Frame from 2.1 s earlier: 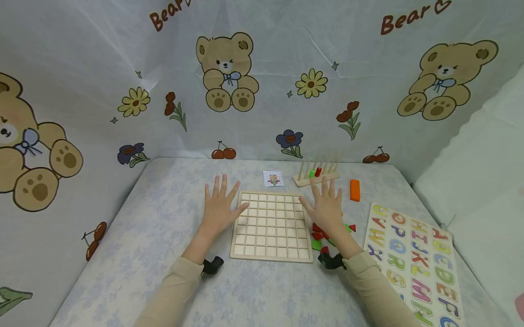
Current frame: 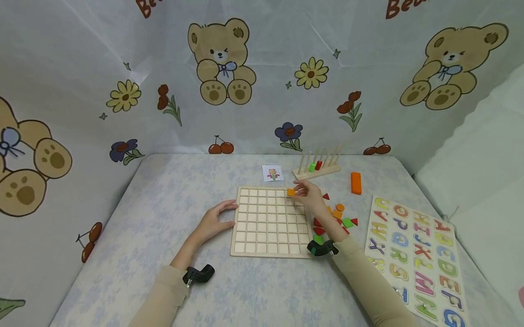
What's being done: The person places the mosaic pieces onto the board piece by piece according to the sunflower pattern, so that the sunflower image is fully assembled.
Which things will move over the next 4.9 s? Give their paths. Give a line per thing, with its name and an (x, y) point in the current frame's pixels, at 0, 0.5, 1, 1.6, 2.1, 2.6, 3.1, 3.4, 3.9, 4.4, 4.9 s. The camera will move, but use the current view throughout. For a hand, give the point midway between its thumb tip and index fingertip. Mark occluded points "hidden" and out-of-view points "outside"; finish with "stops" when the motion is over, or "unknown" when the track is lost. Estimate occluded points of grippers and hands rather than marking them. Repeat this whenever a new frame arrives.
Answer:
orange square tile: (291, 193) (273, 200) (271, 200) (268, 198) stops
red triangle tile: (319, 201) (319, 201) (319, 201) (319, 201) (319, 201) (319, 201) (318, 200) (315, 200) (303, 196) (275, 197) (275, 198)
right hand: (298, 190) (278, 197) (277, 196) (275, 195) (313, 192) (336, 204) (323, 199) (322, 197) (307, 193) (278, 193) (277, 195)

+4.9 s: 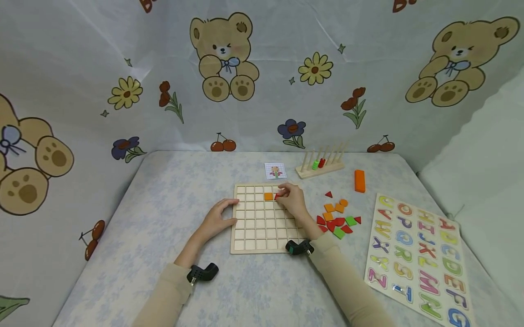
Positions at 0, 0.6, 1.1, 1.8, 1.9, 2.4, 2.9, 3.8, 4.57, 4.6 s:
red triangle tile: (329, 194) (328, 194) (322, 192) (258, 195) stops
orange round tile: (344, 203) (344, 203) (344, 203) (344, 203) (344, 203) (344, 203) (344, 203) (313, 194) (269, 204) (269, 204)
right hand: (280, 193) (334, 187) (325, 188) (260, 191) (260, 191) (263, 191) (320, 187) (316, 191) (269, 200) (269, 200)

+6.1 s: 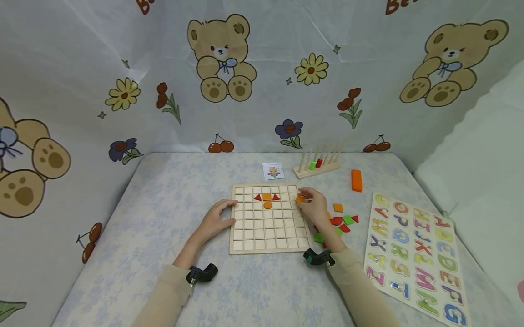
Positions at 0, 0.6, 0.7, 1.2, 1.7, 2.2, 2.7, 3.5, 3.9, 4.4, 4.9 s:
orange square tile: (300, 199) (276, 203) stops
orange square tile: (337, 208) (337, 208) (337, 208) (337, 208) (337, 207) (302, 197) (259, 205) stops
orange square tile: (326, 215) (326, 215) (326, 215) (326, 215) (326, 215) (326, 215) (326, 215) (326, 215) (326, 214) (301, 206) (268, 213)
right hand: (302, 197) (280, 200) (280, 200) (297, 193) (341, 202) (304, 193) (260, 201) (288, 200) (329, 210) (302, 203) (268, 211)

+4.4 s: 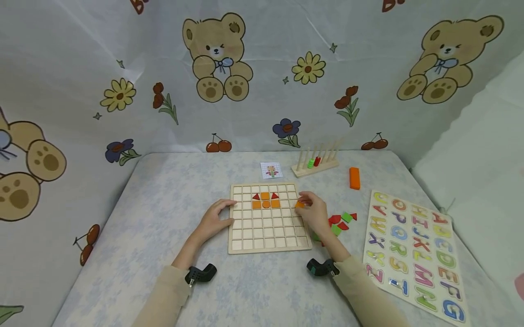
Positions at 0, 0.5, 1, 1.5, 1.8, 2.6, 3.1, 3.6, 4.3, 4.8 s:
orange square tile: (300, 205) (266, 213) stops
red triangle tile: (327, 222) (327, 222) (327, 222) (327, 222) (327, 222) (330, 218) (328, 218) (292, 209) (276, 212) (275, 213)
right hand: (300, 202) (266, 210) (273, 209) (324, 212) (347, 218) (337, 214) (332, 213) (294, 208) (278, 210) (345, 209)

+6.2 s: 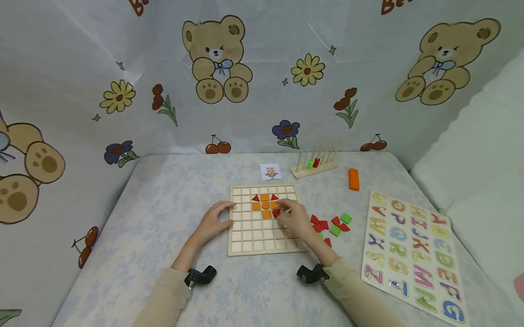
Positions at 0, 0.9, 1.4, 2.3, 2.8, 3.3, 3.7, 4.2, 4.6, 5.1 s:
red triangle tile: (277, 211) (256, 213) stops
green square tile: (346, 218) (346, 218) (346, 218) (346, 215) (280, 220) (267, 223) stops
green square tile: (318, 236) (318, 236) (318, 236) (318, 236) (318, 236) (318, 236) (318, 237) (317, 237) (308, 229) (269, 233)
right hand: (281, 210) (256, 211) (288, 208) (348, 211) (284, 218) (270, 221) (295, 219) (320, 232) (308, 227) (270, 230)

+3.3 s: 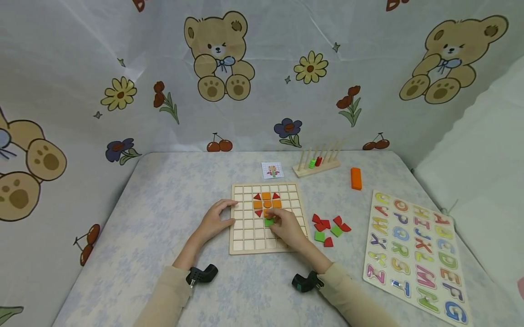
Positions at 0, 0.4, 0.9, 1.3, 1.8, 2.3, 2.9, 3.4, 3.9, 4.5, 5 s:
green square tile: (319, 236) (319, 236) (319, 236) (309, 228) (271, 232) stops
green square tile: (337, 231) (337, 231) (337, 231) (337, 231) (337, 231) (337, 231) (336, 231) (293, 237) (271, 242) stops
right hand: (271, 220) (297, 218) (322, 232) (310, 227) (272, 229) (289, 229) (339, 229) (297, 235) (274, 240) (274, 241) (317, 215)

